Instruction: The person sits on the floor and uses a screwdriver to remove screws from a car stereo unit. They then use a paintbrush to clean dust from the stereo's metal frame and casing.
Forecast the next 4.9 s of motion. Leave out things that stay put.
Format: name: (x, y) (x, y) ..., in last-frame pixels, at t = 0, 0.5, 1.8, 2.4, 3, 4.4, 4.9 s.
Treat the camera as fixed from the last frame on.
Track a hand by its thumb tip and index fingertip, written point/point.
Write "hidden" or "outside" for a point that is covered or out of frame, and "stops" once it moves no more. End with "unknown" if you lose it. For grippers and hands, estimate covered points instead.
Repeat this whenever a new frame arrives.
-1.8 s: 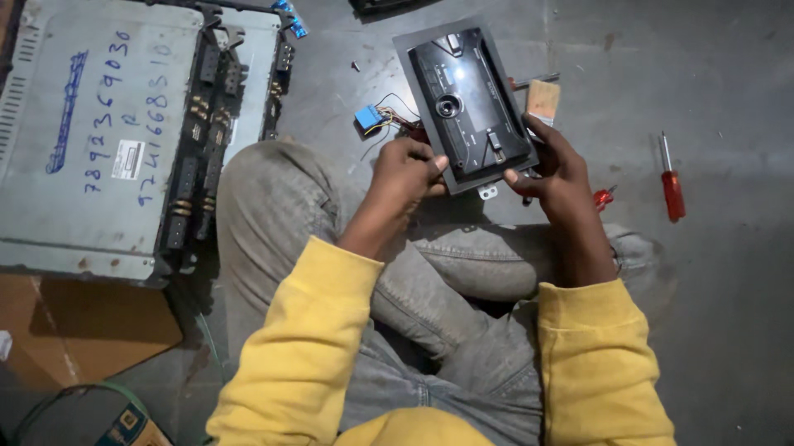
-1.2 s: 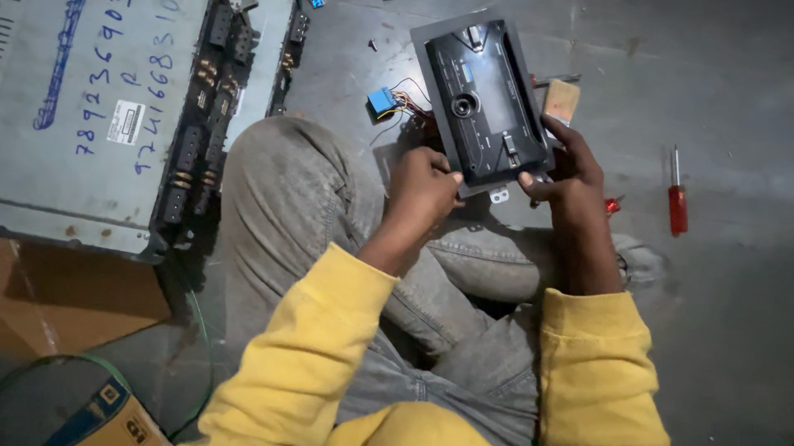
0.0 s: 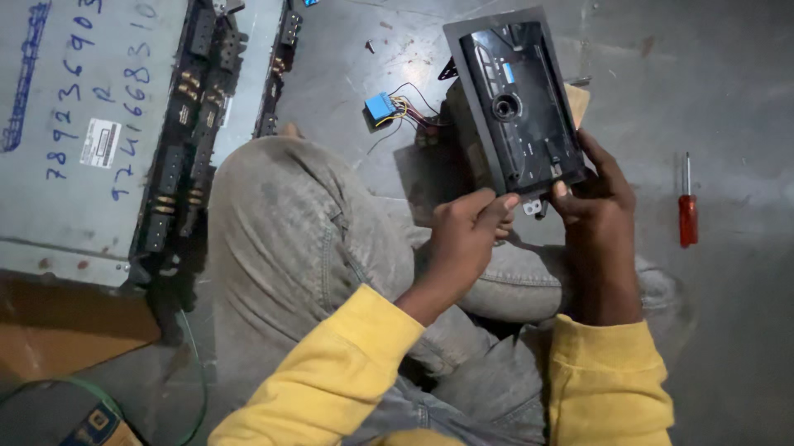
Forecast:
car stereo unit with red writing: (509, 111) (506, 114) (425, 173) (421, 159) (476, 136) (516, 133) (503, 138)
thin gray rectangular trim ring: (514, 105) (513, 107) (487, 156) (459, 141) (531, 119) (530, 130) (518, 136)
left hand: (513, 198)/(500, 222) (514, 197)/(493, 201) (448, 83)/(466, 87) (370, 26)/(370, 64) outside/(456, 54) (459, 55)/(464, 42) (461, 31)/(443, 64)
right hand: (554, 191)/(577, 134) (557, 192)/(573, 142) (596, 201)/(566, 164) (515, 206)/(510, 198) (580, 194)/(583, 159) (592, 179)/(593, 171) (581, 179)/(578, 171)

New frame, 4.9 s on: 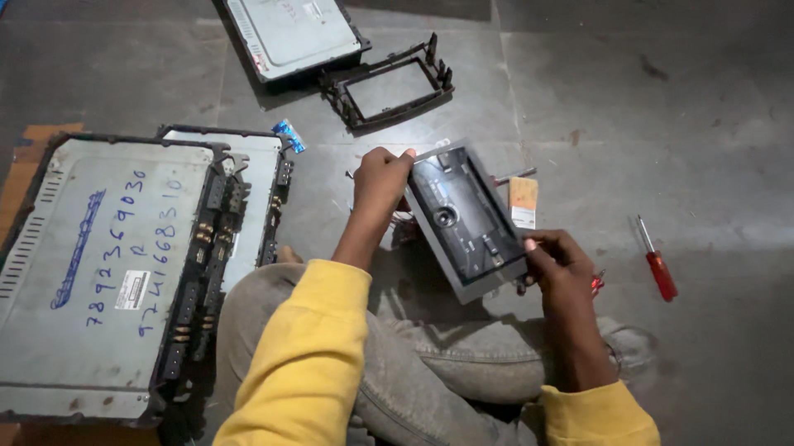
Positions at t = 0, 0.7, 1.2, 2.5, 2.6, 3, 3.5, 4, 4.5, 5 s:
car stereo unit with red writing: (459, 223) (467, 218) (459, 212) (474, 170) (461, 159) (450, 159) (483, 214) (469, 231) stops
thin gray rectangular trim ring: (466, 221) (472, 212) (458, 212) (493, 166) (486, 158) (489, 161) (527, 220) (534, 268) stops
black plastic fascia frame with clips: (390, 88) (390, 88) (390, 88) (390, 88) (380, 71) (377, 78) (392, 94) (429, 179) (464, 188) (477, 190)
left hand: (411, 153)/(403, 176) (412, 155)/(411, 157) (417, 153)/(410, 163) (362, 108)/(319, 116) (354, 106)/(311, 116) (335, 87)/(313, 92) (338, 54)/(307, 45) (377, 85)/(370, 94) (422, 101)/(442, 109) (458, 146)/(472, 117)
right hand: (530, 246)/(528, 240) (534, 243)/(531, 238) (474, 251)/(532, 201) (505, 212)/(530, 173) (513, 209)/(532, 174) (519, 203)/(520, 186) (521, 204)/(498, 212) (540, 193)/(539, 197) (542, 203)/(505, 200) (542, 202)/(535, 184)

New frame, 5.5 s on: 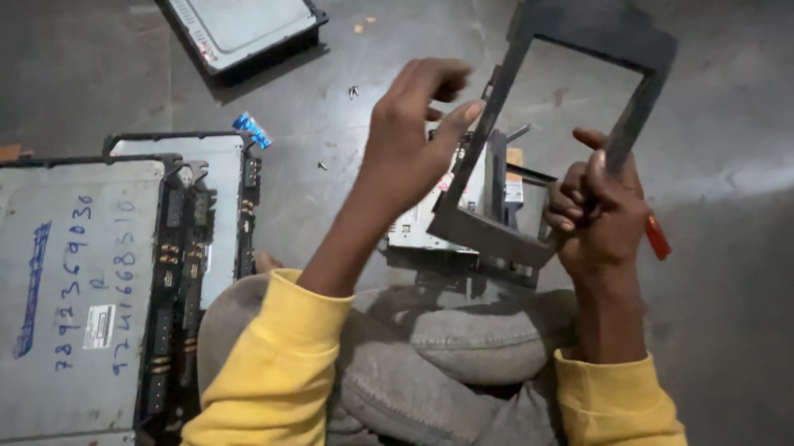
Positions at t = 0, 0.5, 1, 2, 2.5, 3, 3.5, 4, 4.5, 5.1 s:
car stereo unit with red writing: (444, 198) (444, 198) (444, 198) (444, 198) (444, 198) (448, 177) (458, 182) stops
black plastic fascia frame with clips: (558, 130) (523, 151) (515, 129) (513, 169) (519, 142) (560, 142) (511, 127) (395, 85) (393, 87) (411, 93)
paintbrush with black handle: (512, 188) (512, 188) (512, 188) (512, 188) (512, 188) (512, 188) (512, 188) (524, 174) (668, 127) (531, 136)
left hand: (478, 117)/(472, 79) (470, 139)/(476, 114) (401, 50)/(398, 72) (519, 133)/(510, 91) (526, 137)/(518, 79) (518, 193)/(483, 169) (484, 87)/(486, 110) (439, 40)/(476, 58) (445, 43)/(491, 59) (409, 22)/(476, 74)
right hand: (596, 151)/(579, 131) (611, 159)/(638, 100) (596, 174)/(589, 157) (528, 187)/(526, 160) (538, 169)/(519, 183) (571, 151)/(567, 176) (570, 173)/(559, 163) (531, 184)/(534, 179) (691, 164)/(674, 165) (543, 182)/(525, 159)

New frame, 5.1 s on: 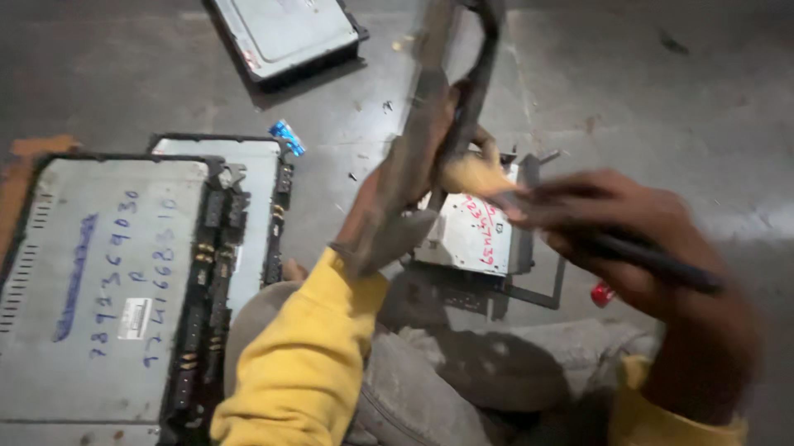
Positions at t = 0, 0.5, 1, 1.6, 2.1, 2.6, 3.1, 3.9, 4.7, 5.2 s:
black plastic fascia frame with clips: (428, 124) (446, 121) (435, 132) (477, 149) (435, 137) (385, 122) (407, 113) (467, 152) (474, 176) (454, 119)
paintbrush with black handle: (533, 208) (569, 164) (582, 128) (507, 203) (549, 191) (505, 173) (536, 127) (766, 122) (631, 103) (529, 181)
left hand: (429, 61)/(493, 110) (456, 74)/(479, 102) (449, 88)/(470, 88) (459, 92)/(475, 86) (426, 69)/(450, 51) (385, 50)/(421, 25) (418, 64)/(454, 51) (482, 112)/(500, 109) (470, 123)/(469, 123) (433, 82)/(436, 78)
right hand: (555, 223)/(537, 200) (608, 173)/(584, 169) (585, 144)/(568, 131) (515, 215)/(511, 208) (558, 194)/(544, 190) (555, 186)/(543, 177) (563, 173)/(555, 154) outside (688, 117)/(687, 105) (591, 160)/(567, 160)

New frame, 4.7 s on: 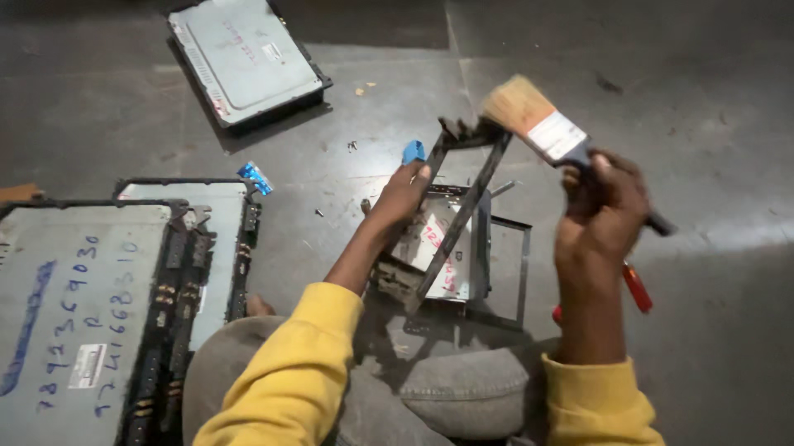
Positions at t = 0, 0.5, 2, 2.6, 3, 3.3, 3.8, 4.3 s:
black plastic fascia frame with clips: (440, 211) (419, 159) (421, 155) (402, 145) (385, 131) (353, 113) (399, 106) (371, 99)
paintbrush with black handle: (564, 146) (481, 215) (536, 158) (509, 260) (492, 198) (560, 148) (463, 200) (466, 181)
left hand: (434, 162)/(435, 162) (398, 127)/(401, 122) (389, 118)/(390, 112) (356, 114)/(354, 105) (335, 97)/(328, 91) (325, 88)/(335, 110) (369, 92)/(375, 120) (344, 87)/(356, 119)
right hand: (614, 158)/(613, 148) (535, 195)/(515, 196) (583, 195)/(571, 191) (556, 192)/(532, 236) (534, 192)/(512, 180) (576, 166)/(578, 143) (513, 197)/(496, 193) (498, 198)/(488, 192)

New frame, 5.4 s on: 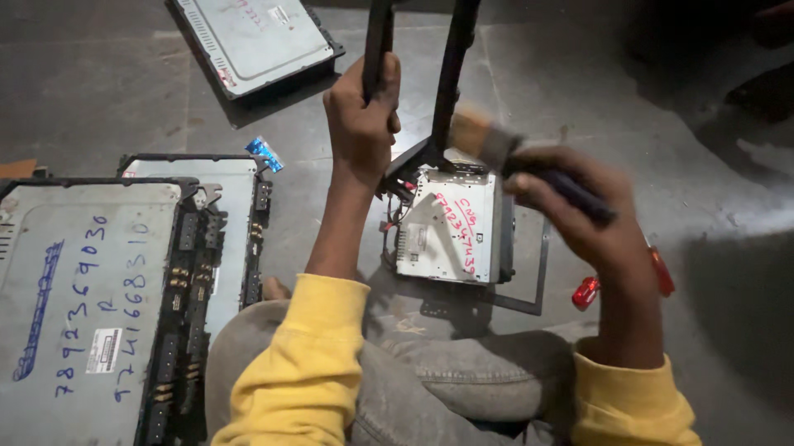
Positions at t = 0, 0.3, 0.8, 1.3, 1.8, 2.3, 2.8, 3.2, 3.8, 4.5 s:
black plastic fascia frame with clips: (419, 74) (427, 83) (434, 101) (448, 115) (459, 125) (430, 120) (452, 107) (441, 93) (441, 75) (397, 114)
paintbrush with black handle: (511, 154) (495, 178) (503, 182) (632, 92) (609, 128) (620, 138) (608, 140) (644, 129) (503, 145) (440, 187)
left hand: (391, 55)/(396, 97) (410, 65)/(407, 105) (413, 70)/(401, 117) (422, 76)/(401, 128) (435, 115)/(422, 133) (417, 118)/(418, 113) (439, 115)/(432, 116) (440, 107)/(413, 116) (450, 143)/(439, 88) (381, 43)/(436, 67)
right hand: (522, 188)/(520, 163) (507, 196)/(501, 176) (524, 184)/(518, 180) (646, 136)/(643, 126) (609, 153)/(612, 141) (619, 155)/(614, 149) (630, 134)/(636, 133) (707, 158)/(686, 153) (552, 167)/(538, 162) (482, 206)/(475, 202)

